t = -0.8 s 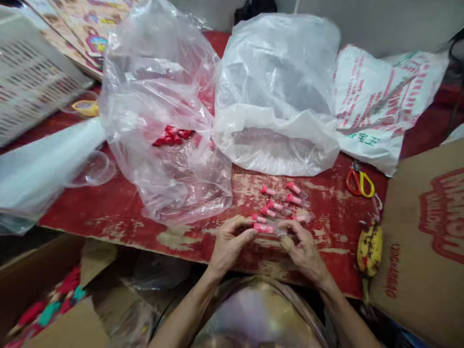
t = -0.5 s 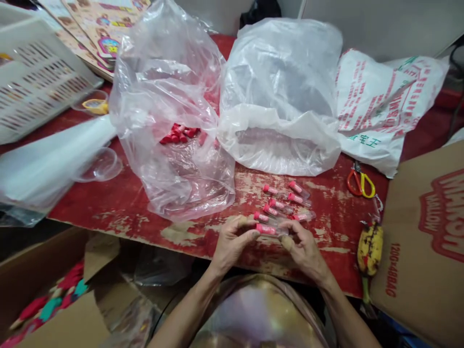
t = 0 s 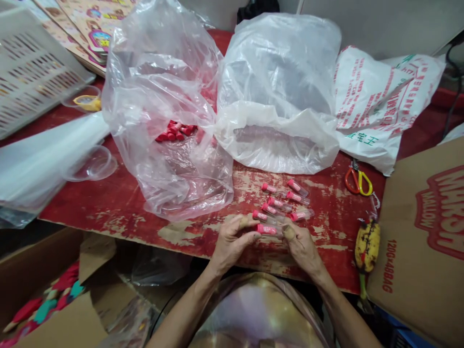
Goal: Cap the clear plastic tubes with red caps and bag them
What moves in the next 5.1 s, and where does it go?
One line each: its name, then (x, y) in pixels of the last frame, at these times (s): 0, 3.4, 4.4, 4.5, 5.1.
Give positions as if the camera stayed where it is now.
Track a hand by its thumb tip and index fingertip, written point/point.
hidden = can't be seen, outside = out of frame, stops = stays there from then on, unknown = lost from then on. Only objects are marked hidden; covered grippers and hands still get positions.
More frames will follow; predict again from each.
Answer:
clear tube with red cap: (270, 230) (244, 201) stops
clear tube with red cap: hidden (199, 186) (273, 233) (273, 236) (276, 253)
left hand: (260, 233)/(260, 225) (195, 190)/(189, 187) (257, 235)/(253, 226) (260, 240)/(257, 230) (271, 263)/(272, 251)
right hand: (285, 228)/(281, 240) (275, 129)/(280, 126) (276, 241)/(284, 229) (273, 244)/(278, 233) (276, 248)/(272, 244)

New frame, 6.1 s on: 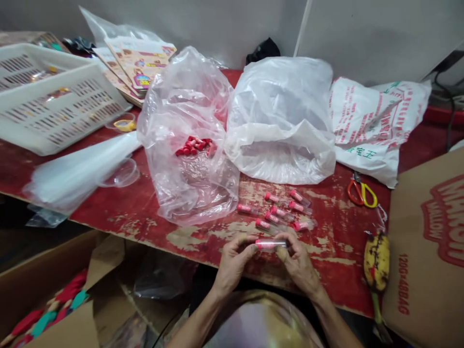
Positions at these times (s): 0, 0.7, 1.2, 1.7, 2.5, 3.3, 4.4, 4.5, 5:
clear tube with red cap: (270, 245) (270, 244) (271, 244) (319, 241) (290, 242) (279, 241) (253, 237) (252, 236) (249, 235)
clear tube with red cap: (304, 225) (304, 225) (304, 225) (304, 225) (304, 225) (304, 225) (301, 234) (298, 234) (287, 237)
left hand: (258, 245)/(257, 241) (258, 245)/(258, 240) (258, 246)/(259, 241) (271, 244)/(272, 227) (275, 247)/(276, 241) (250, 235)/(250, 229) (258, 242)/(254, 235) (254, 240)/(248, 224) (252, 239)/(242, 222)
right hand: (276, 244)/(273, 243) (282, 241)/(280, 251) (280, 245)/(277, 241) (327, 242)/(324, 235) (299, 242)/(300, 231) (280, 248)/(277, 237) (302, 226)/(303, 217) (302, 235)/(306, 221) (288, 241)/(290, 230)

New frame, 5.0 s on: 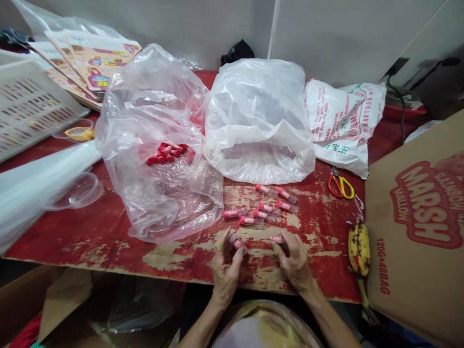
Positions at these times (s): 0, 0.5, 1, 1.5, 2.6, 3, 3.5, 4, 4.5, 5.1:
clear tube with red cap: (239, 244) (243, 247) (243, 250) (234, 245) (234, 246) (235, 250) (242, 253) (208, 247) (210, 244) (224, 253)
clear tube with red cap: (278, 240) (278, 238) (265, 247) (271, 244) (278, 241) (274, 242) (253, 253) (214, 239) (216, 236) (231, 247)
clear tube with red cap: (286, 206) (286, 206) (286, 206) (286, 206) (286, 206) (286, 206) (286, 206) (293, 214) (287, 232) (283, 236)
left hand: (242, 247)/(230, 230) (242, 242)/(238, 227) (244, 242)/(240, 227) (233, 240)/(230, 229) (236, 241)/(233, 229) (248, 248)/(239, 233) (253, 248)/(252, 243) (224, 238)/(217, 229) (223, 236)/(213, 226) (229, 240)/(221, 228)
right hand: (279, 244)/(280, 232) (280, 240)/(284, 219) (265, 245)/(265, 221) (276, 250)/(271, 239) (278, 244)/(283, 231) (274, 246)/(272, 230) (270, 247)/(265, 222) (297, 221)/(295, 213) (285, 234)/(280, 219) (290, 229)/(285, 230)

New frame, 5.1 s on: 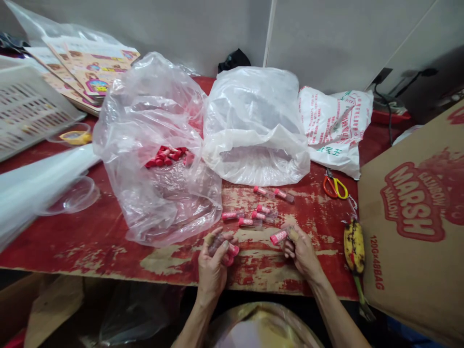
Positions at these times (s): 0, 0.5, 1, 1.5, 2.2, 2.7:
clear tube with red cap: (223, 254) (231, 254) (247, 276) (241, 271) stops
clear tube with red cap: (230, 247) (239, 251) (255, 270) (248, 263) stops
clear tube with red cap: (281, 236) (282, 239) (258, 255) (250, 252) (251, 254) (252, 255)
clear tube with red cap: (283, 195) (283, 195) (283, 195) (291, 202) (282, 242) (284, 239)
left hand: (228, 241)/(220, 230) (244, 248)/(236, 238) (254, 255)/(251, 238) (246, 252)/(247, 238) (248, 254)/(249, 237) (244, 250)/(248, 238)
right hand: (288, 228)/(283, 230) (275, 238)/(274, 232) (270, 231)/(266, 213) (291, 205)/(287, 198) (281, 239)/(282, 242) (287, 234)/(284, 235)

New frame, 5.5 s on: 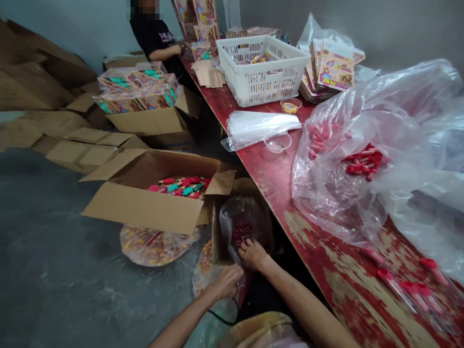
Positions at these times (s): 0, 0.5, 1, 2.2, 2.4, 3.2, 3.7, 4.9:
clear tube with red cap: (392, 283) (392, 283) (392, 283) (385, 304) (394, 316) (400, 321) (424, 343) (407, 336)
clear plastic bag of capped tubes: (243, 230) (245, 232) (248, 234) (254, 237) stops
left hand: (240, 287)/(246, 278) (239, 258)/(242, 244) (248, 234)/(250, 234) (404, 308)/(399, 297) (413, 319)/(410, 311) (411, 316)/(409, 312) (389, 294)/(388, 287) (397, 287)/(388, 285)

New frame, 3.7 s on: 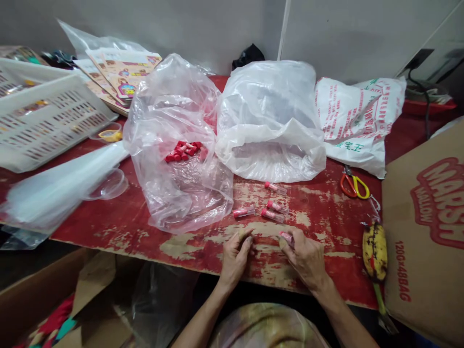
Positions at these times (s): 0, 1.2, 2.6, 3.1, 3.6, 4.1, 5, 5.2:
clear tube with red cap: (287, 238) (280, 244) (243, 232) (247, 240) (248, 243) (246, 242) (255, 252) (256, 253)
clear tube with red cap: (273, 216) (273, 216) (274, 230) (277, 236) (281, 231) (285, 229) (275, 246) (274, 249)
left hand: (251, 238)/(254, 231) (247, 232)/(252, 229) (243, 233)/(241, 221) (246, 235)/(247, 222) (246, 236)/(248, 224) (247, 238)/(248, 225) (261, 245)/(261, 239) (262, 247)/(262, 243)
right hand: (282, 236)/(283, 237) (276, 243)/(278, 245) (281, 233)/(273, 231) (276, 238)/(273, 231) (275, 229)/(276, 226) (290, 219)/(289, 229) (281, 248)/(276, 242) (277, 251)/(274, 245)

